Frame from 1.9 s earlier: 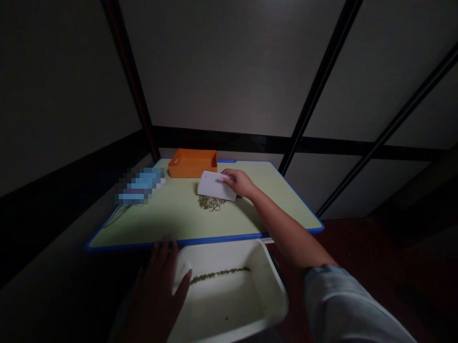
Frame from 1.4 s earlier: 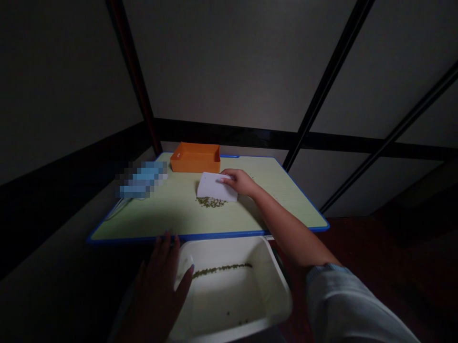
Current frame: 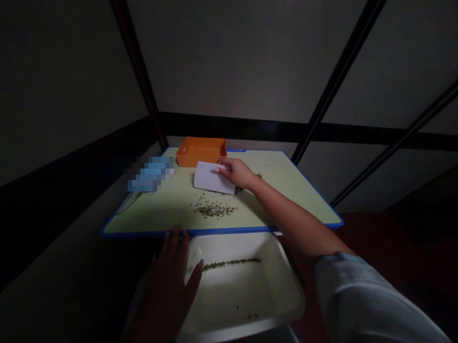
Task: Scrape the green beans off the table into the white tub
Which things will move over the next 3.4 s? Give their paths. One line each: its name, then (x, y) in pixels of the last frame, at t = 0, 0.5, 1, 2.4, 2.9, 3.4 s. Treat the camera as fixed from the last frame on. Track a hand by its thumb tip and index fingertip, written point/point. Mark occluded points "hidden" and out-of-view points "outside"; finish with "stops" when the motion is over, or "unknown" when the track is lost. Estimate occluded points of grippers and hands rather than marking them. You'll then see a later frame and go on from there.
white plastic scraper: (215, 178) (206, 183) (247, 187) (258, 200) (258, 203) (258, 208)
right hand: (215, 170)/(216, 171) (206, 175)/(207, 175) (251, 176)/(249, 176) (260, 189)/(258, 189) (259, 194)/(256, 193) (258, 198)/(258, 199)

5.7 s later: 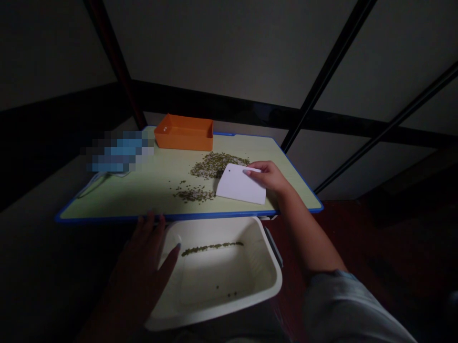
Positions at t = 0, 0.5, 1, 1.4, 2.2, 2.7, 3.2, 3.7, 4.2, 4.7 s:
white plastic scraper: (241, 184) (235, 186) (230, 191) (232, 194) (232, 187) (231, 182) (229, 185) (229, 185) (226, 187) (222, 190)
right hand: (244, 172)/(243, 174) (237, 175)/(237, 177) (230, 182)/(230, 181) (232, 183)/(232, 183) (232, 176)/(233, 179) (230, 171)/(232, 173) (231, 173)/(232, 175) (228, 174)/(230, 176) (226, 175)/(228, 178) (222, 180)/(223, 181)

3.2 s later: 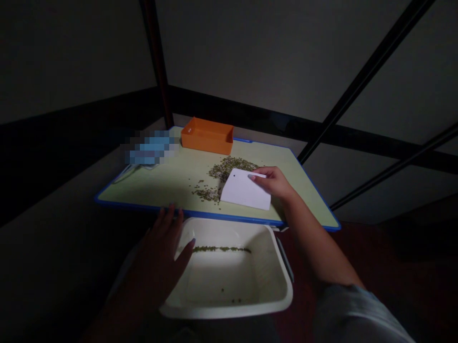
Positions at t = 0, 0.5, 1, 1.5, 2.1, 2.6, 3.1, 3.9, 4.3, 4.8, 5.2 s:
white plastic scraper: (246, 189) (245, 189) (243, 190) (238, 193) (238, 196) (240, 187) (225, 186) (229, 190) (225, 182) (219, 187) (220, 189)
right hand: (250, 178)/(249, 180) (247, 178)/(247, 181) (245, 179)/(245, 182) (240, 183)/(240, 184) (241, 187)/(240, 187) (243, 176)/(242, 179) (226, 175)/(227, 177) (229, 180)/(228, 180) (229, 174)/(227, 174) (220, 178)/(220, 178) (222, 181)/(220, 180)

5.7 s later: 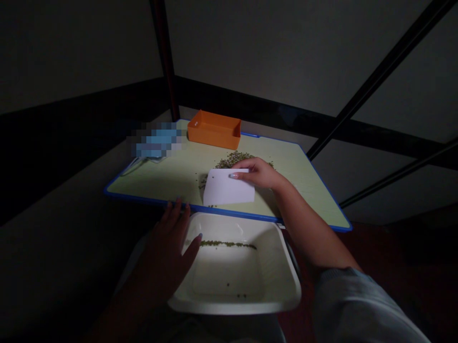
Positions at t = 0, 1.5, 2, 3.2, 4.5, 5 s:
white plastic scraper: (229, 187) (247, 176) (248, 178) (247, 184) (244, 184) (241, 183)
right hand: (232, 177)/(228, 176) (250, 166)/(250, 168) (251, 167)/(251, 169) (247, 172)/(248, 175) (244, 172)/(245, 175) (241, 174)/(245, 176)

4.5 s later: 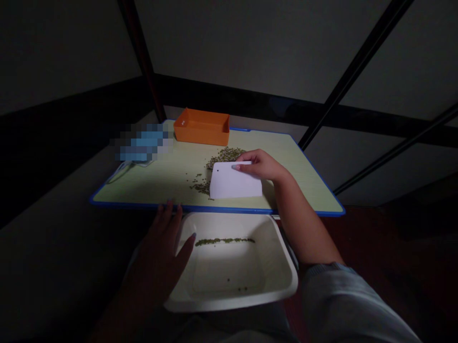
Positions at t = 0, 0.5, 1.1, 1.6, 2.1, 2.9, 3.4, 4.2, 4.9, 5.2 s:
white plastic scraper: (235, 180) (231, 180) (230, 188) (243, 168) (253, 172) (253, 173) (252, 174) (252, 176) (248, 183) (249, 188)
right hand: (234, 168)/(236, 171) (231, 171)/(235, 172) (230, 177)/(233, 177) (245, 157)/(246, 158) (255, 162)/(255, 164) (255, 162)/(255, 164) (254, 163)/(254, 165) (252, 165)/(253, 168) (249, 172)/(251, 173) (251, 180)/(257, 178)

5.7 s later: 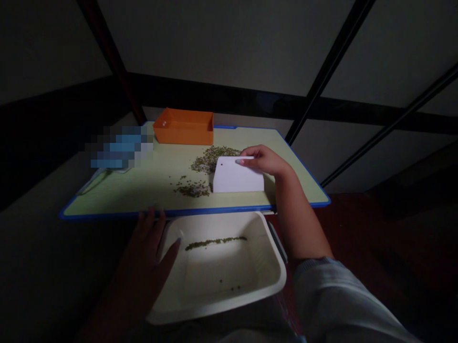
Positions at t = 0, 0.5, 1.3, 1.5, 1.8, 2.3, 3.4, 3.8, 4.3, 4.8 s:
white plastic scraper: (238, 174) (236, 176) (230, 179) (228, 179) (226, 183) (223, 183) (227, 181) stops
right hand: (236, 163)/(242, 165) (233, 166)/(239, 168) (228, 168)/(234, 170) (227, 168)/(233, 170) (224, 173)/(231, 175) (222, 173)/(228, 174) (226, 172)/(230, 173) stops

